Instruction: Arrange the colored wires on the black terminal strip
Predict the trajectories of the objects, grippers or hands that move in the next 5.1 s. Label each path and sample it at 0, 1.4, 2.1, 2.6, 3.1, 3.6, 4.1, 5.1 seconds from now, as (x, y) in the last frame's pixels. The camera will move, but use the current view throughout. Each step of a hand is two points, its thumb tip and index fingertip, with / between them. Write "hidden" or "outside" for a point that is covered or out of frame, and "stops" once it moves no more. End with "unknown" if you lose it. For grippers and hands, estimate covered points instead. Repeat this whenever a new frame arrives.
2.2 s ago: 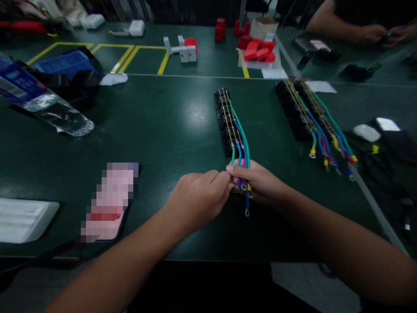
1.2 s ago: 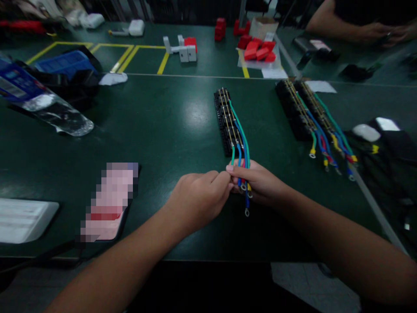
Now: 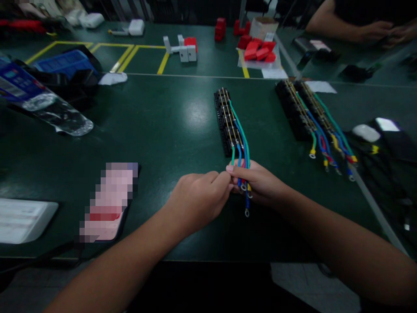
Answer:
left hand: (230, 187)/(222, 188) (228, 185)/(221, 187) (228, 186)/(221, 187) (229, 186)/(225, 182) (232, 186)/(224, 185) (242, 167)/(238, 186) (234, 170)/(241, 183) (240, 170)/(241, 183)
right hand: (225, 168)/(233, 176) (225, 168)/(233, 176) (225, 168)/(232, 176) (225, 169)/(232, 177) (226, 169)/(233, 176) (230, 166)/(235, 173) (231, 164)/(232, 169) (231, 165)/(233, 167)

